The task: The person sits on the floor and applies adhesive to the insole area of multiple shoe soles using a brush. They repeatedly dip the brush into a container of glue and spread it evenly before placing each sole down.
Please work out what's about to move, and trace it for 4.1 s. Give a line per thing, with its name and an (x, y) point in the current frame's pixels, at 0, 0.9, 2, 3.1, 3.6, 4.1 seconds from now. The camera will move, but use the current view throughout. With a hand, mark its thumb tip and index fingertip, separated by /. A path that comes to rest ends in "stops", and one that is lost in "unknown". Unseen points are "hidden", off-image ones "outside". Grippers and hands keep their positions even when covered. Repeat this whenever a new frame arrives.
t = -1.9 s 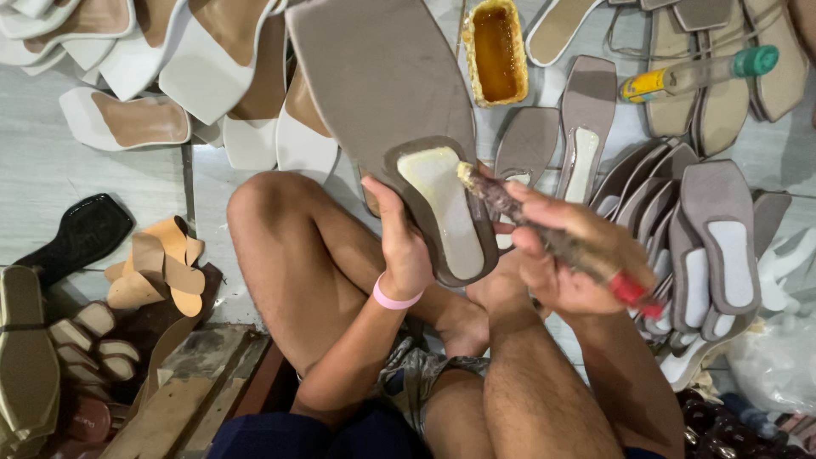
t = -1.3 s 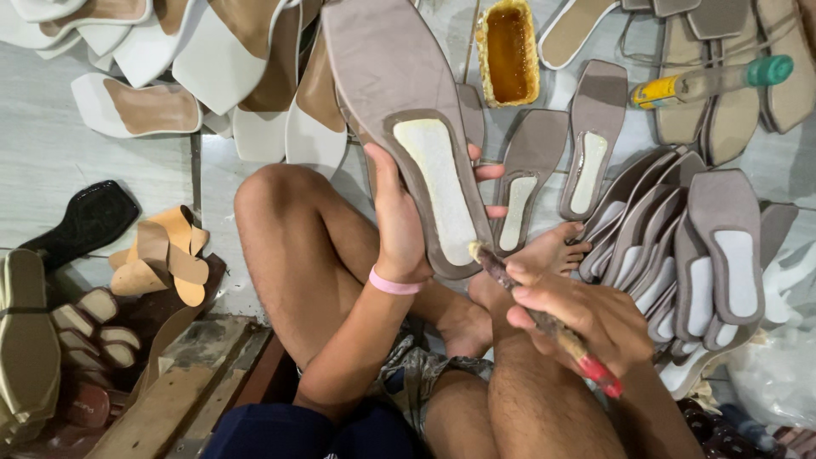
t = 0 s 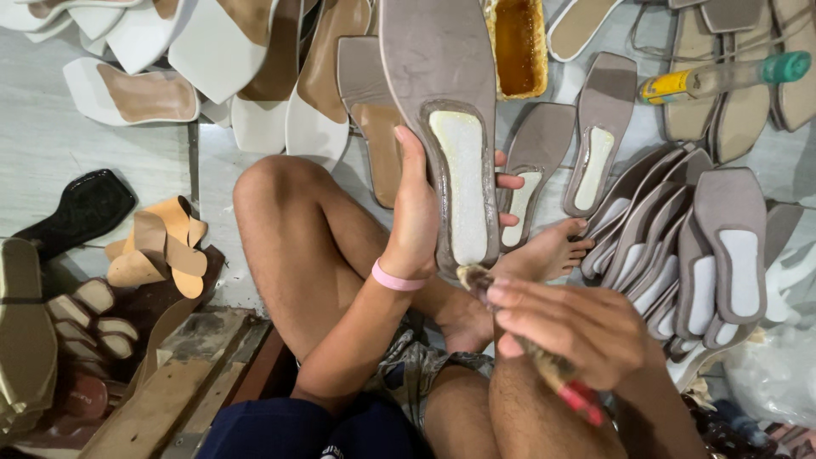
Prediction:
glue brush with red-tipped handle: (530, 344) (577, 279) (632, 235) (576, 287) (506, 300) (558, 241)
taupe sole with white heel pad: (450, 121) (481, 139) (501, 165) (487, 147) (466, 126) (487, 132)
left hand: (393, 131)/(488, 133) (441, 205)/(493, 165) (433, 180)/(528, 198) (431, 155)/(514, 178) (416, 135)/(491, 150) (432, 144)/(508, 165)
right hand: (497, 348)/(506, 313) (531, 257)/(553, 235) (590, 233)/(609, 209) (536, 279)/(554, 261) (484, 297)/(490, 272) (523, 236)/(543, 213)

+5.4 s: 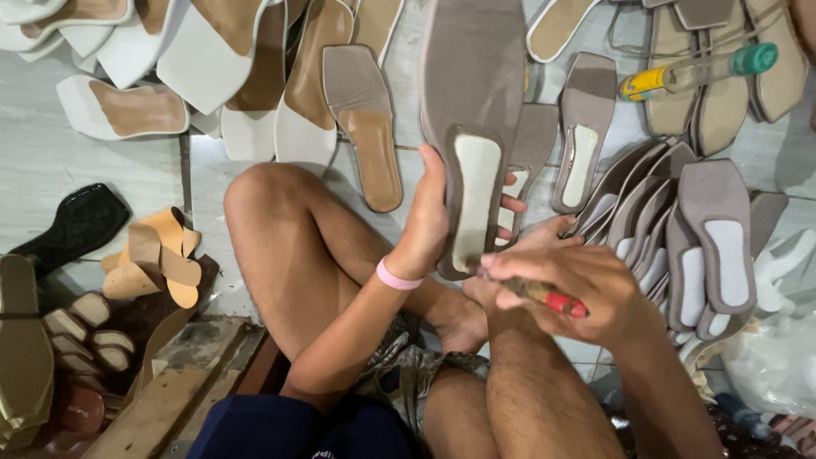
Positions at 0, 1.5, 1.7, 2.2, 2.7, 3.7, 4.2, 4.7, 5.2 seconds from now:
glue brush with red-tipped handle: (529, 288) (572, 316) (592, 321) (571, 315) (548, 329) (592, 324) (599, 246) (581, 251) (576, 290)
taupe sole with white heel pad: (473, 130) (455, 137) (460, 140) (466, 141) (462, 142) (479, 157) (491, 172) (492, 173) (477, 169)
left hand: (420, 145)/(499, 157) (400, 147)/(494, 155) (406, 147)/(499, 158) (409, 151)/(505, 163) (405, 149)/(498, 157) (420, 166)/(508, 182) (419, 188)/(512, 201) (424, 186)/(513, 201) (413, 180)/(501, 196)
right hand: (500, 300)/(499, 277) (544, 325)/(542, 291) (557, 315)/(559, 295) (542, 316)/(545, 285) (516, 312)/(528, 294) (567, 318)/(575, 306) (567, 244)/(589, 213) (548, 237)/(569, 217) (543, 284)/(557, 266)

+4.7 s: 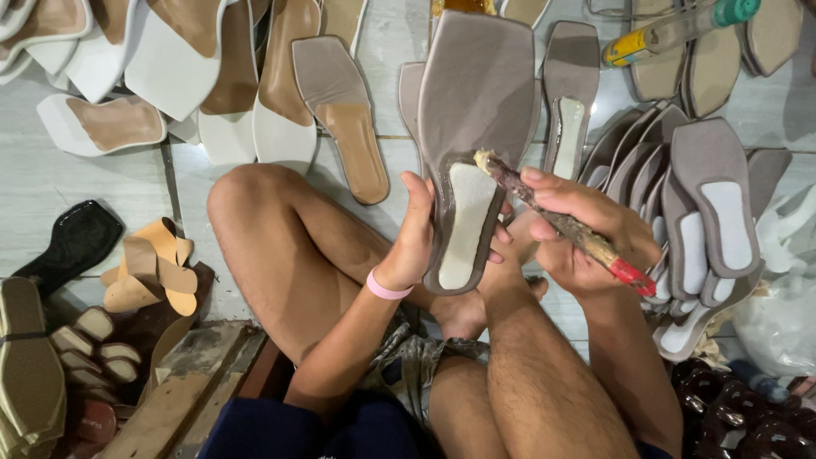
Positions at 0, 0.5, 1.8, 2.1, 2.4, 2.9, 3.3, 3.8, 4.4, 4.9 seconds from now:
glue brush with red-tipped handle: (565, 224) (568, 265) (557, 250) (611, 221) (535, 214) (537, 192) (537, 192) (538, 191) (542, 194) (543, 208)
taupe sole with white heel pad: (472, 153) (458, 151) (474, 160) (394, 157) (361, 147) (431, 157) (364, 128) (379, 115) (377, 106) (375, 118)
taupe sole with tan heel section: (340, 116) (340, 116) (340, 116) (340, 116) (340, 116) (340, 116) (340, 116) (340, 116) (315, 116) (322, 111)
left hand: (403, 173)/(497, 180) (393, 167)/(486, 177) (413, 183)/(482, 179) (358, 167)/(415, 174) (352, 145)/(375, 147) (449, 160)/(447, 149) (389, 111)/(375, 95) (401, 86)/(380, 75) (380, 94)/(357, 99) (368, 112)/(356, 125)
right hand: (531, 212)/(551, 190) (534, 262)/(547, 243) (532, 249)/(537, 235) (621, 219)/(606, 211) (562, 202)/(550, 199) (561, 174)/(542, 173) (566, 173)/(544, 170) (566, 171)/(545, 169) (570, 174)/(547, 172) (573, 194)/(564, 189)

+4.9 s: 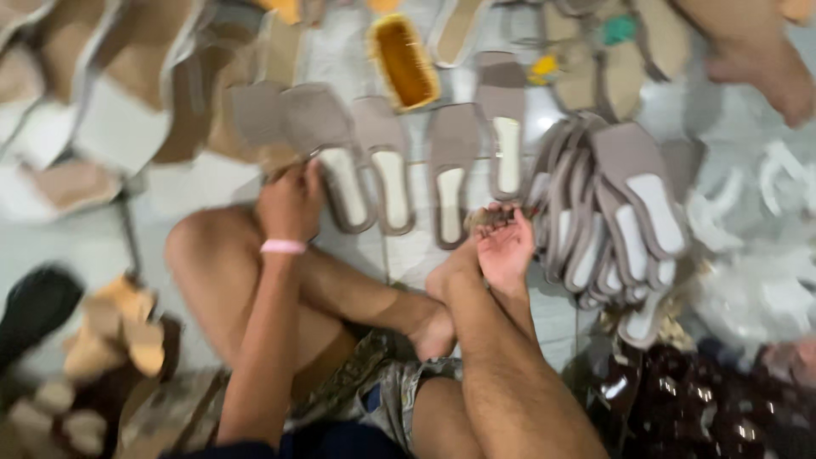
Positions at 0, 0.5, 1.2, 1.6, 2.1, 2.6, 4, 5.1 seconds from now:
glue brush with red-tipped handle: (497, 218) (672, 214) (673, 220) (490, 231) (507, 229) (529, 190) (421, 65) (489, 46)
taupe sole with white heel pad: (640, 186) (634, 181) (632, 182) (418, 194) (392, 188) (385, 189) (331, 180) (335, 180)
taupe sole with tan heel section: (270, 150) (266, 153) (241, 155) (239, 147) stops
left hand: (319, 148)/(310, 161) (312, 189)/(280, 140) (285, 171)/(258, 142) (439, 224)/(424, 195) (415, 209)/(395, 182) (394, 217)/(381, 181) (330, 199)/(326, 163) (297, 197)/(335, 165)
right hand: (522, 201)/(513, 198) (634, 226)/(664, 236) (633, 233)/(662, 236) (453, 239)/(478, 205) (471, 231)/(493, 241) (530, 184)/(519, 181) (405, 59)/(414, 53) (481, 38)/(479, 42)

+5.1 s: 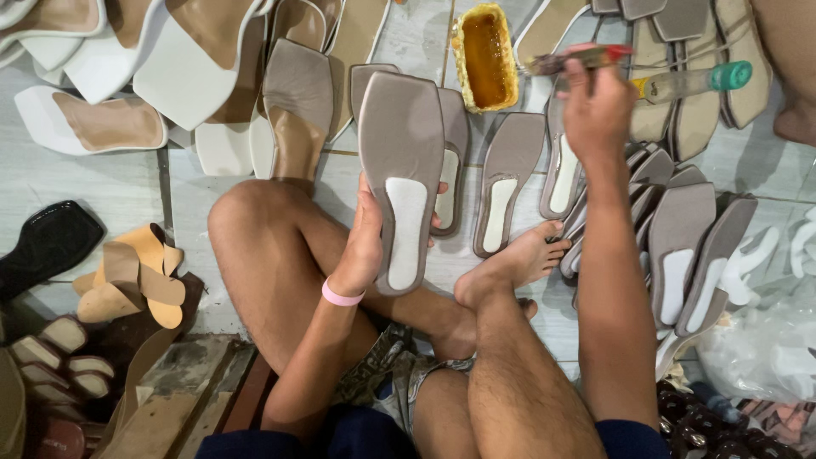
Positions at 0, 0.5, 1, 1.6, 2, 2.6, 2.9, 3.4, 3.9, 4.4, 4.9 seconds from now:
glue brush with red-tipped handle: (576, 60) (573, 234) (525, 265) (609, 233) (587, 241) (596, 230) (581, 236) (550, 270) (562, 236) (537, 267) (549, 288)
taupe sole with white heel pad: (403, 179) (411, 174) (432, 182) (466, 200) (478, 210) (468, 200) (449, 184) (425, 165) (457, 178) (445, 169) (440, 167)
left hand: (361, 190)/(398, 158) (382, 194)/(396, 145) (420, 221)/(419, 152) (426, 222)/(455, 163) (426, 216)/(477, 186) (416, 207)/(460, 178) (398, 198)/(441, 160) (375, 183)/(452, 152) (432, 210)/(446, 157) (420, 206)/(454, 160) (410, 206)/(436, 146)
right hand: (572, 50)/(565, 53) (569, 238)/(582, 212) (504, 257)/(518, 235) (590, 249)/(599, 214) (572, 244)/(570, 217) (583, 242)/(580, 209) (566, 237)/(567, 212) (538, 274)/(538, 252) (545, 243)/(563, 208) (515, 271)/(534, 243) (527, 283)/(541, 259)

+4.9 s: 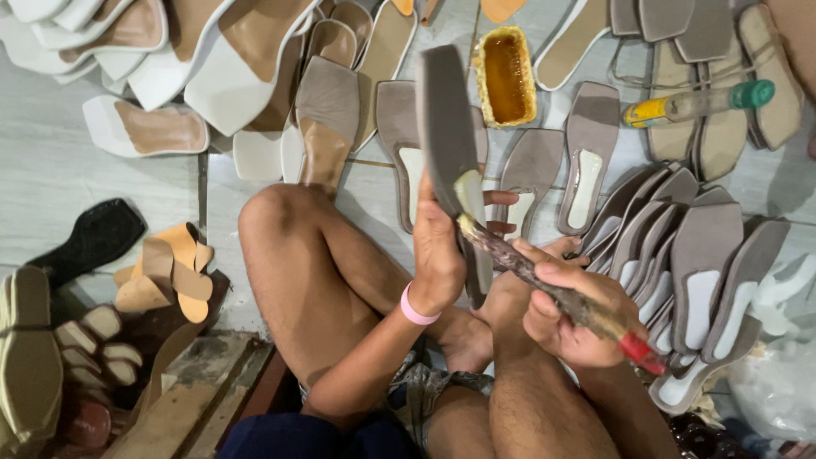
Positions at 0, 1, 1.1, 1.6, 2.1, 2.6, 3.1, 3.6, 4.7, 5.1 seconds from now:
glue brush with red-tipped handle: (561, 296) (601, 247) (609, 233) (608, 232) (569, 266) (614, 289) (565, 248) (576, 295) (526, 297) (535, 316)
taupe sole with white heel pad: (456, 173) (472, 181) (481, 185) (477, 185) (438, 160) (442, 161) (444, 162) (434, 154) (423, 152) (402, 146)
left hand: (425, 209)/(453, 155) (409, 187)/(510, 184) (416, 184)/(518, 190) (412, 185)/(504, 186) (375, 170)/(485, 152) (380, 166)/(484, 149) (383, 168)/(490, 156) (382, 165)/(470, 139) (390, 185)/(427, 136) (357, 177)/(438, 134)
right hand: (539, 290)/(554, 266) (567, 249)/(578, 228) (581, 244)/(583, 217) (582, 236)/(593, 207) (550, 263)/(549, 236) (590, 285)/(593, 264) (544, 248)/(556, 223) (559, 293)/(563, 274) (505, 297)/(521, 268) (523, 326)/(532, 296)

